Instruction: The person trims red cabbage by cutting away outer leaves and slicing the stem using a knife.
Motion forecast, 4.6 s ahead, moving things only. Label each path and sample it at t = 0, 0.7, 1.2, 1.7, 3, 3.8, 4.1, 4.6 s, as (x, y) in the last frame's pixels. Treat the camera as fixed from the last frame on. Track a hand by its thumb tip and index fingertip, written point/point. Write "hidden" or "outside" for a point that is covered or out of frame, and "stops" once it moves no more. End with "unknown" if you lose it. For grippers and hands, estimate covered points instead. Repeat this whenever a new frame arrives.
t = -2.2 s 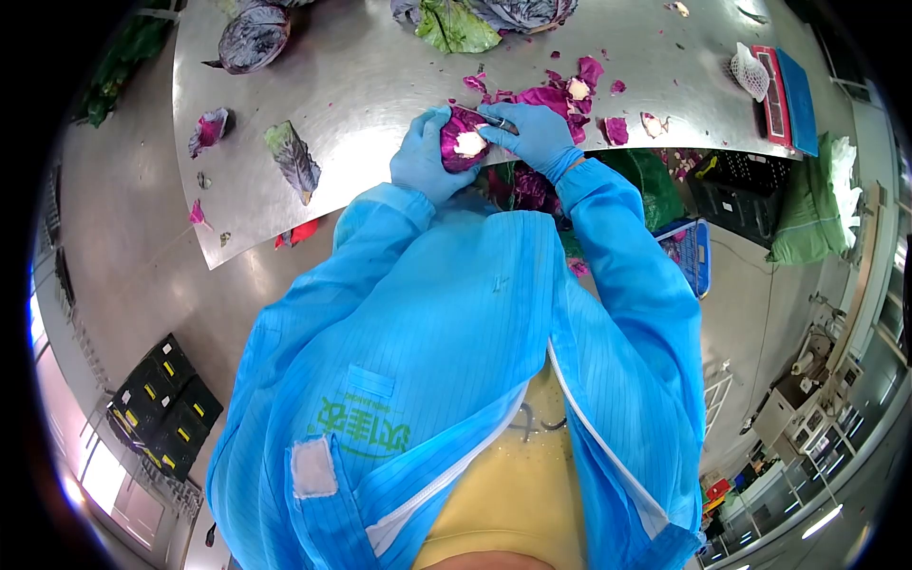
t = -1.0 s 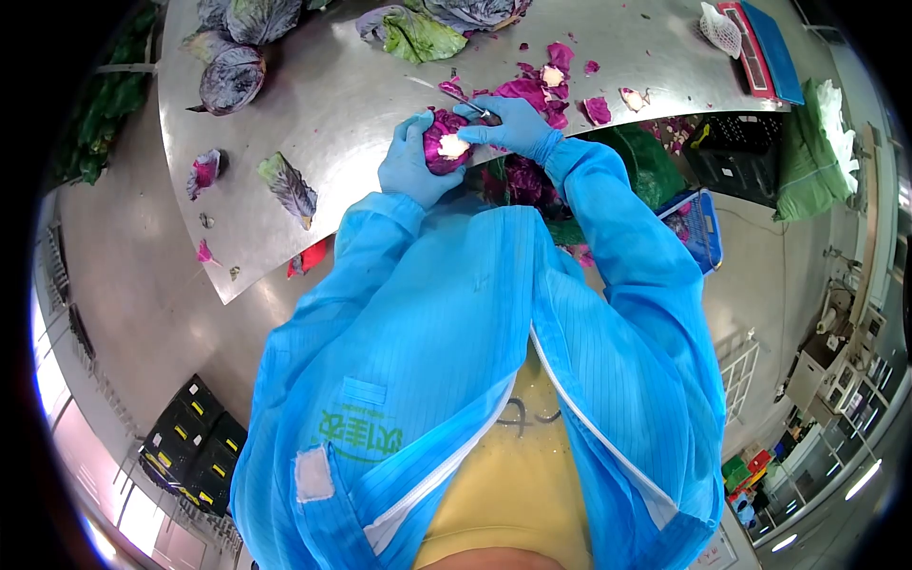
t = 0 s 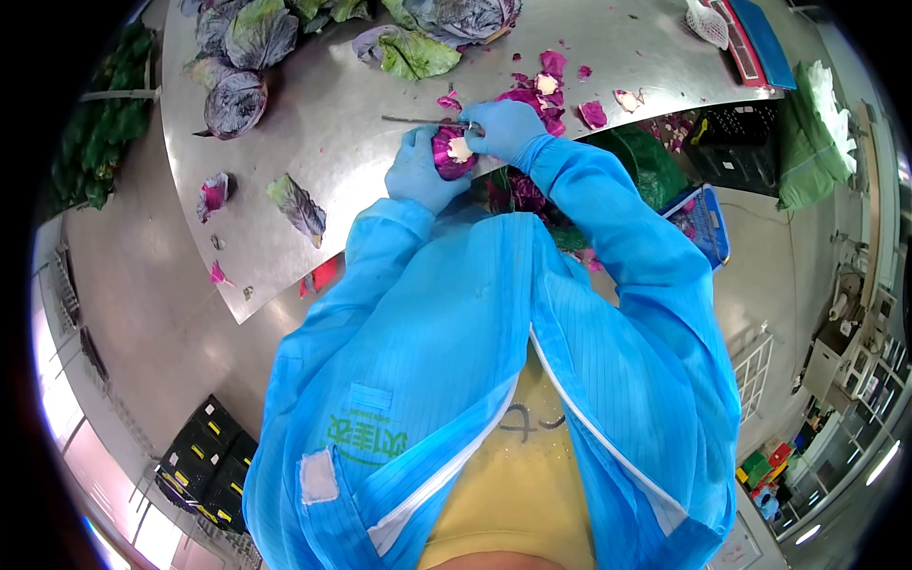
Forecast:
trimmed red cabbage head: (453, 151) (457, 153) (449, 159) (440, 167) (471, 187) (501, 159) (564, 187) (626, 207)
curved knife: (439, 123) (470, 113) (503, 103) (530, 129) (511, 127) (605, 169) (618, 196) (677, 226)
left hand: (469, 177)/(434, 128) (472, 181)/(441, 130) (462, 187)/(431, 136) (455, 192)/(418, 146) (488, 225)/(467, 152) (481, 189)/(478, 127) (558, 191)/(556, 143) (642, 215)/(644, 190)
right hand: (466, 139)/(469, 124) (471, 136)/(469, 121) (477, 133)/(479, 130) (489, 142)/(484, 145) (508, 170)/(507, 173) (583, 181)/(590, 164) (610, 218)/(628, 203) (656, 240)/(669, 241)

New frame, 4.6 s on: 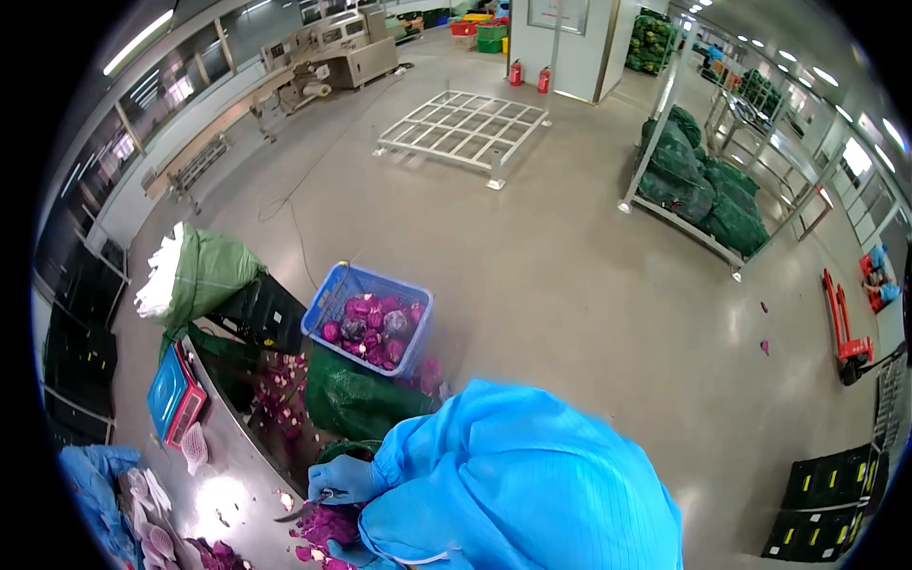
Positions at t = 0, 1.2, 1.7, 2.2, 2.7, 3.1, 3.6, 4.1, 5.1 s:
trimmed red cabbage head: (331, 527) (340, 558) (330, 550) (315, 569) (331, 566) outside (329, 566) (331, 564) outside
curved knife: (306, 506) (324, 549) (329, 532) (298, 539) (285, 514) (281, 518) (327, 561) (299, 524) (290, 552)
left hand: (328, 505)/(319, 487) (339, 558)/(327, 548) (355, 553)/(334, 550) outside/(309, 557) outside/(319, 552) outside/(309, 555) outside/(320, 543) unknown
right hand: (327, 507)/(318, 501) (351, 556)/(326, 539) (327, 547)/(324, 535) (321, 560)/(294, 537) (302, 525)/(296, 522) (306, 538)/(293, 524) (332, 550)/(302, 544) (318, 530)/(304, 525) (320, 567)/(303, 556)

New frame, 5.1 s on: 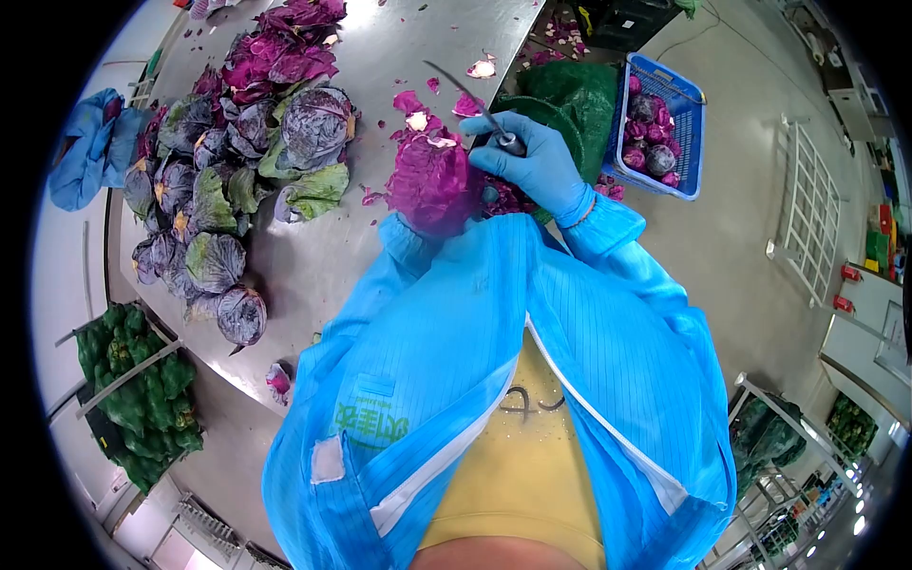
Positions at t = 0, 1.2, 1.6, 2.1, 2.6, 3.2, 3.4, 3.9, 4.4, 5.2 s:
trimmed red cabbage head: (435, 190) (465, 174) (462, 175) (452, 165) (453, 181) (467, 181) (466, 180) (463, 178) (460, 179) (445, 179)
curved knife: (477, 107) (506, 107) (500, 116) (465, 163) (523, 128) (503, 122) (506, 124) (474, 159) (512, 123) (500, 122)
left hand: (471, 169)/(479, 152) (441, 161)/(468, 152) (440, 158)/(457, 144) (458, 170)/(436, 143) (447, 170)/(440, 153) (470, 183)/(458, 148) (474, 184)/(458, 149) (484, 189)/(449, 152) (472, 181)/(451, 150) (441, 178)/(444, 154)
right hand: (473, 158)/(472, 126) (485, 159)/(484, 124) (476, 174)/(484, 131) (492, 174)/(492, 140) (518, 141)/(523, 122) (485, 177)/(492, 142) (492, 174)/(492, 142) (513, 172)/(509, 146) (493, 171)/(504, 146) (476, 178)/(485, 159)

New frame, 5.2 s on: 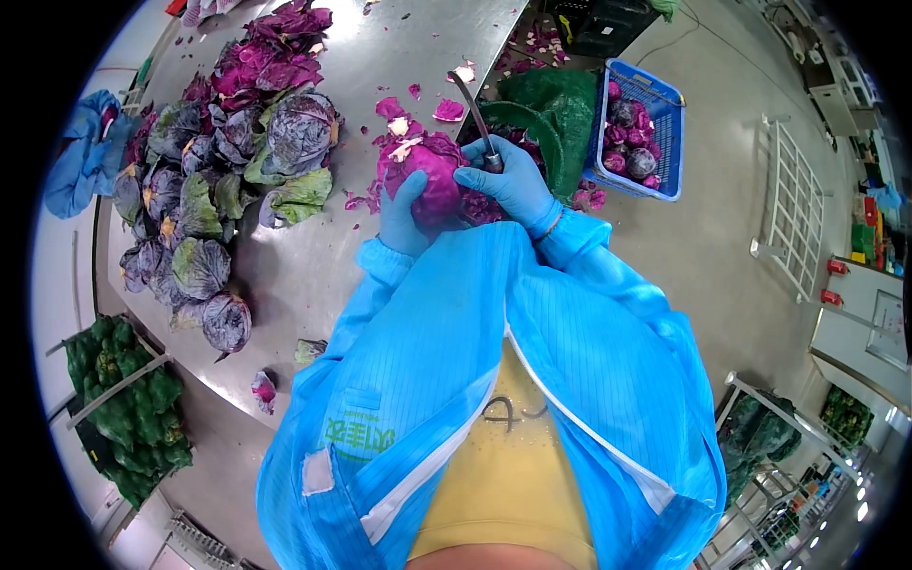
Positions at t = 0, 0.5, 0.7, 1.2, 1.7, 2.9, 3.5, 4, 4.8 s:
curved knife: (477, 121) (463, 153) (446, 142) (445, 138) (466, 117) (483, 143) (425, 194) (460, 176) (485, 138)
left hand: (420, 176)/(424, 155) (426, 174)/(405, 153) (433, 179)/(403, 155) (423, 179)/(396, 156) (415, 168)/(406, 148) (400, 171)/(417, 161) (410, 168)/(446, 176) (419, 168)/(439, 166) (449, 193)/(431, 153)
right hand: (455, 175)/(463, 158) (456, 168)/(461, 153) (454, 169)/(460, 152) (455, 170)/(463, 161) (444, 170)/(456, 158) (445, 178)/(460, 141) (463, 194)/(457, 173) (482, 179)/(475, 160) (467, 181)/(468, 148)

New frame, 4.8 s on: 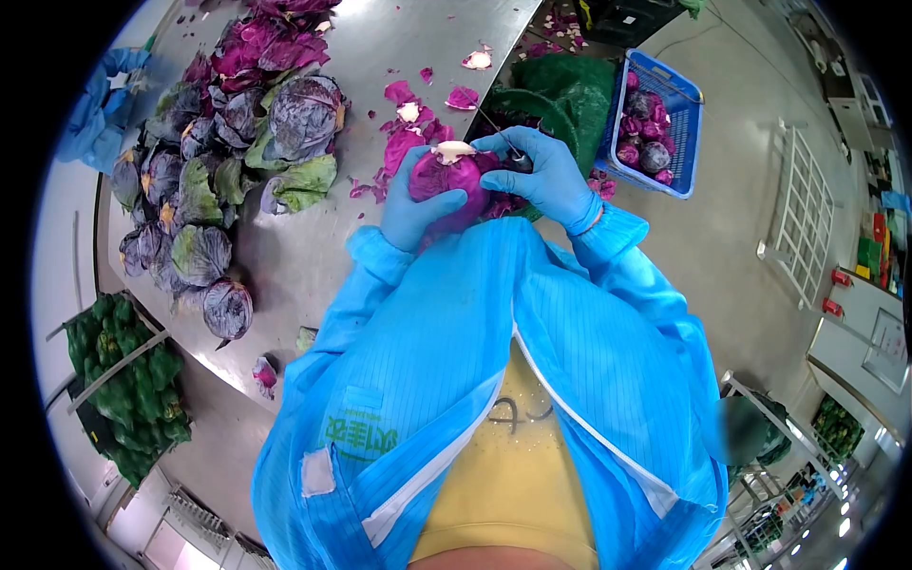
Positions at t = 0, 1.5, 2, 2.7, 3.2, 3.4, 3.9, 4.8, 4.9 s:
trimmed red cabbage head: (452, 182) (466, 174) (464, 177) (476, 184) (435, 192) (456, 190) stops
curved knife: (502, 137) (513, 170) (532, 126) (528, 187) (697, 175) (596, 131) (507, 127) (480, 170) (545, 173)
left hand: (461, 195)/(443, 149) (489, 186)/(457, 146) (478, 179)/(462, 147) (505, 208)/(468, 150) (433, 182)/(438, 166) (437, 185)/(456, 172) (464, 195)/(450, 156) (487, 210)/(436, 155) (491, 213)/(437, 153)
right hand: (481, 183)/(483, 146) (515, 162)/(519, 140) (499, 161)/(515, 142) (524, 183)/(537, 162) (627, 147)/(638, 157) (562, 136)/(584, 142) (485, 189)/(509, 166) (505, 181)/(511, 164) (504, 182)/(514, 162)

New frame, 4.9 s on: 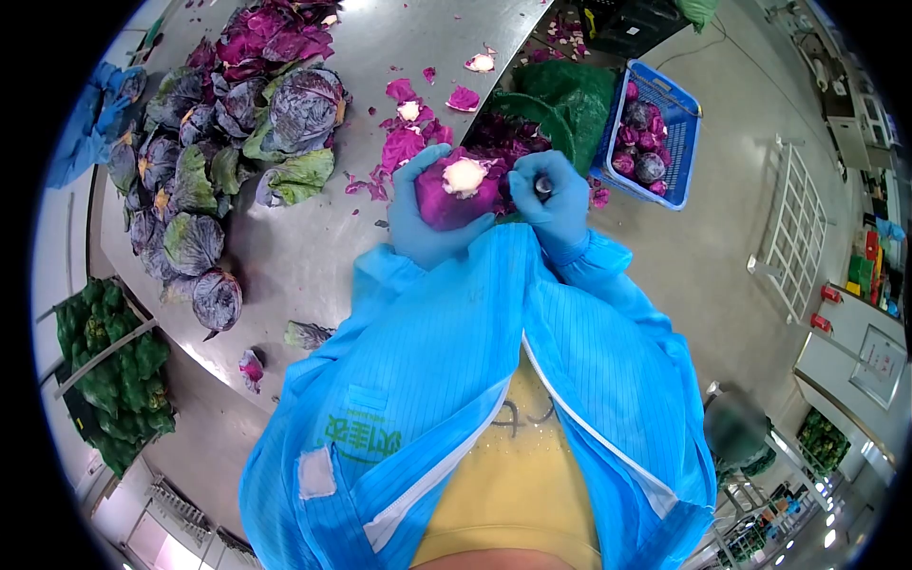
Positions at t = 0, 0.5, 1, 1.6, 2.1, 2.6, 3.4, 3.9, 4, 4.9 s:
trimmed red cabbage head: (459, 191) (454, 196) (461, 195) (463, 193) (432, 181) (443, 188) (419, 182) (442, 195) (444, 200) (453, 208)
curved knife: (543, 178) (529, 160) (525, 137) (497, 175) (562, 138) (477, 145) (517, 140) (463, 152) (461, 161) (476, 174)
left hand: (488, 215)/(436, 152) (488, 219)/(431, 150) (485, 229)/(449, 155) (481, 214)/(455, 159) (446, 190)/(413, 150) (465, 217)/(425, 148) (432, 197)/(407, 144) (456, 209)/(435, 157) (457, 210)/(438, 160) (457, 201)/(450, 170)
right hand: (502, 185)/(512, 166) (495, 194)/(495, 160) (506, 184)/(502, 159) (509, 181)/(504, 161) (520, 162)/(532, 135) (493, 177)/(487, 149) (501, 182)/(511, 152) (486, 180)/(483, 154) (489, 180)/(481, 155) (491, 186)/(479, 156)

